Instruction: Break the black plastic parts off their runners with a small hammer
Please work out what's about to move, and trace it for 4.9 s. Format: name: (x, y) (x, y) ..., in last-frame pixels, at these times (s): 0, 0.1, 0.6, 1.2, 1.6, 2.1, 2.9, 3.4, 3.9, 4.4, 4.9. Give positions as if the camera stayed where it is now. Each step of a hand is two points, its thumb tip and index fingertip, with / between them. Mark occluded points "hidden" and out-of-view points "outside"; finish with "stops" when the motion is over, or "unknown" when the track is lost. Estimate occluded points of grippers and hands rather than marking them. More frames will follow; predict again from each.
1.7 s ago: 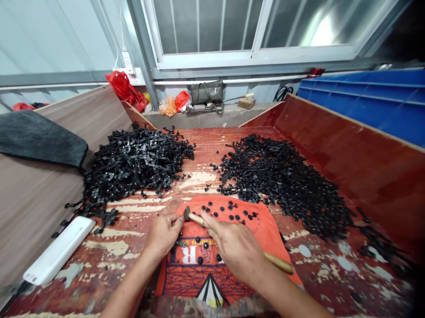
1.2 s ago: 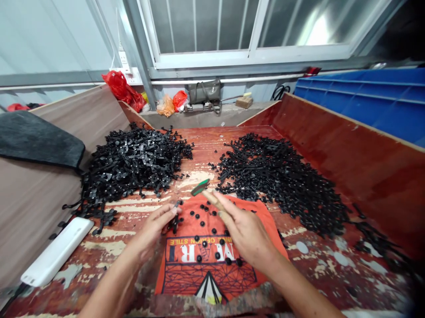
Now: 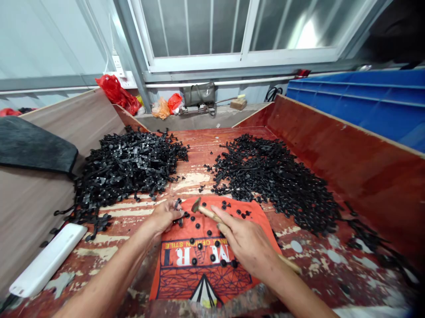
small wooden-handled hammer: (214, 216) (210, 209) (203, 214) (214, 210) (210, 211) (183, 214) (200, 204) (220, 222) (205, 220) (195, 228) (199, 220)
black plastic runner with parts: (179, 212) (179, 213) (179, 213) (177, 211) (174, 213) (162, 226) (153, 224) (170, 221) (171, 221) (170, 223) (172, 226)
left hand: (187, 211)/(180, 209) (187, 210)/(180, 210) (187, 210)/(179, 210) (187, 209)/(177, 207) (178, 215)/(173, 212) (167, 225)/(163, 223) (162, 227)/(155, 224) (181, 224)/(170, 219) (181, 222)/(171, 218) (179, 222)/(171, 219) (174, 235)/(179, 222)
right hand: (224, 224)/(212, 206) (219, 221)/(208, 200) (211, 220)/(201, 202) (222, 217)/(211, 202) (213, 218)/(205, 212) (188, 222)/(186, 224) (205, 213)/(194, 202) (230, 231)/(214, 212) (217, 231)/(203, 211) (207, 235)/(193, 216) (207, 230)/(193, 210)

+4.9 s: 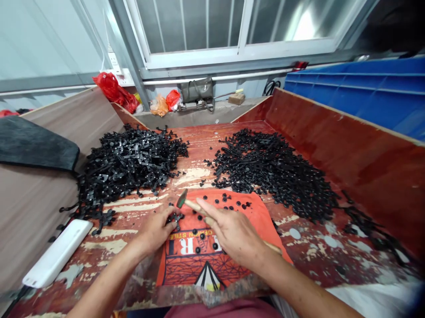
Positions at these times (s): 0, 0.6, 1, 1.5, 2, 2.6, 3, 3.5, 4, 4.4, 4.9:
small wooden-handled hammer: (200, 210) (199, 212) (231, 210) (224, 213) (212, 204) (234, 212) (255, 231) (254, 230) (252, 230) (251, 232) (251, 234)
black plastic runner with parts: (174, 218) (170, 215) (184, 207) (185, 208) (183, 208) (185, 209) hidden hidden hidden hidden hidden
black plastic runner with parts: hidden hidden hidden hidden hidden hidden hidden (221, 168) (194, 197) (178, 242) (186, 243)
left hand: (177, 226)/(181, 214) (183, 217)/(176, 213) (188, 208)/(185, 201) (187, 209)/(185, 202) (190, 209)/(184, 203) (190, 213)/(186, 205) unknown
right hand: (208, 219)/(194, 201) (210, 216)/(198, 200) (237, 216)/(223, 197) (232, 221)/(219, 201) (220, 217)/(207, 198) (246, 222)/(231, 203) (265, 242)/(249, 220) (264, 244)/(249, 221) (263, 241)/(247, 221) (261, 242)/(245, 221) (261, 244)/(245, 223)

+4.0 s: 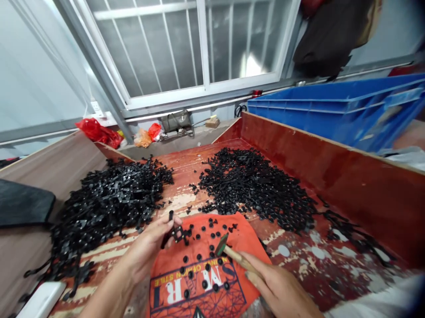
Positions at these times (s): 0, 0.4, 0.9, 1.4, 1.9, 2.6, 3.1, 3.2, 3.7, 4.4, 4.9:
small wooden-handled hammer: (238, 258) (238, 260) (239, 262) (231, 259) (203, 264) (227, 258) (223, 261) (220, 261) (205, 253) (230, 247) (223, 243)
black plastic runner with parts: (175, 232) (163, 290) (173, 288) (173, 289) (172, 294) (168, 253) (175, 252) (176, 253) (174, 257) (175, 226) (176, 226)
left hand: (176, 222)/(180, 224) (170, 267)/(168, 285) (172, 272)/(169, 291) (178, 272)/(169, 292) (175, 271)/(166, 291) (180, 257)/(172, 252) (186, 257)/(177, 252) (186, 258)/(178, 253) (185, 257)/(177, 254) (185, 227)/(173, 221) (185, 228)/(173, 224)
right hand: (250, 269)/(233, 248) (249, 270)/(231, 249) (250, 273)/(232, 251) (242, 270)/(224, 248) (214, 279)/(197, 253) (237, 266)/(220, 243) (236, 270)/(217, 248) (233, 270)/(216, 249) (213, 267)/(199, 243) (240, 255)/(224, 235) (230, 250)/(217, 231)

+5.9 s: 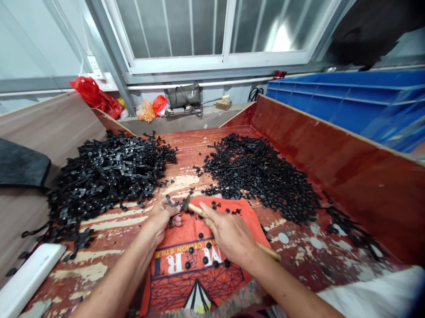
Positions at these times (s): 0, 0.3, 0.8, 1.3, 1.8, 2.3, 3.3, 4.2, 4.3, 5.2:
small wooden-handled hammer: (203, 213) (213, 201) (203, 212) (208, 205) (208, 209) (200, 207) (229, 209) (221, 218) (218, 214) (211, 214)
black plastic runner with parts: (174, 206) (176, 205) (175, 202) (175, 208) (172, 213) (175, 214) (172, 197) (178, 201) stops
left hand: (183, 206)/(174, 203) (182, 206)/(175, 202) (183, 206)/(176, 203) (173, 199)/(174, 196) (173, 208)/(173, 214) (175, 213)/(172, 221) (185, 204)/(174, 195) (191, 206)/(177, 193) stops
right hand: (211, 218)/(202, 201) (221, 208)/(211, 191) (209, 219)/(200, 201) (213, 211)/(204, 195) (216, 215)/(204, 199) (210, 215)/(199, 196) (235, 215)/(224, 196) (228, 224)/(216, 207) (226, 220)/(214, 204) (218, 221)/(208, 206)

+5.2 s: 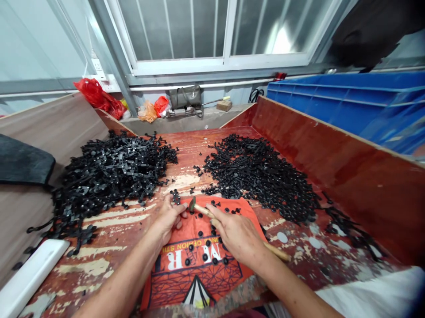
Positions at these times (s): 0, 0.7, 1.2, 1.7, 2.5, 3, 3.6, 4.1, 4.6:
small wooden-handled hammer: (210, 214) (208, 214) (222, 209) (249, 228) (246, 227) (250, 228) (249, 229) (246, 226) (220, 235)
black plastic runner with parts: hidden hidden hidden hidden (228, 168) (181, 198) (184, 208) (189, 223) (206, 242)
right hand: (216, 221)/(206, 206) (216, 216)/(206, 200) (229, 218)/(218, 198) (249, 241)/(239, 228) (250, 245)/(240, 232) (249, 242)/(239, 230) (250, 240)/(240, 225) (243, 239)/(235, 233) (220, 248)/(223, 254)

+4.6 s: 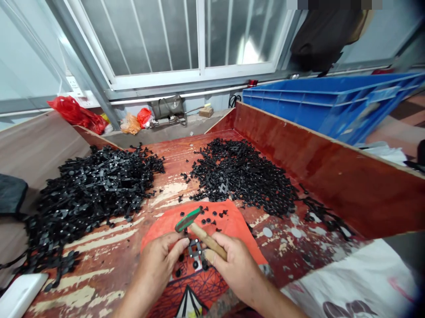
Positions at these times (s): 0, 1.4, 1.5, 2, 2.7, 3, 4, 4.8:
small wooden-handled hammer: (207, 239) (228, 231) (224, 226) (197, 212) (217, 206) (222, 215) (207, 216) (206, 224)
black plastic runner with parts: (193, 249) (179, 213) (179, 212) (179, 212) (170, 212) (177, 221) (182, 220) (183, 220)
left hand: (189, 240)/(184, 254) (176, 209)/(175, 219) (176, 209)/(174, 221) (177, 209)/(177, 219) (177, 217)/(175, 195) (184, 219)/(182, 215) (188, 213)/(183, 215) (180, 218)/(181, 217)
right hand: (207, 253)/(211, 258) (234, 240)/(223, 225) (230, 233)/(218, 216) (206, 217)/(193, 199) (223, 210)/(212, 194) (228, 222)/(216, 203) (216, 226)/(205, 206) (213, 232)/(201, 215)

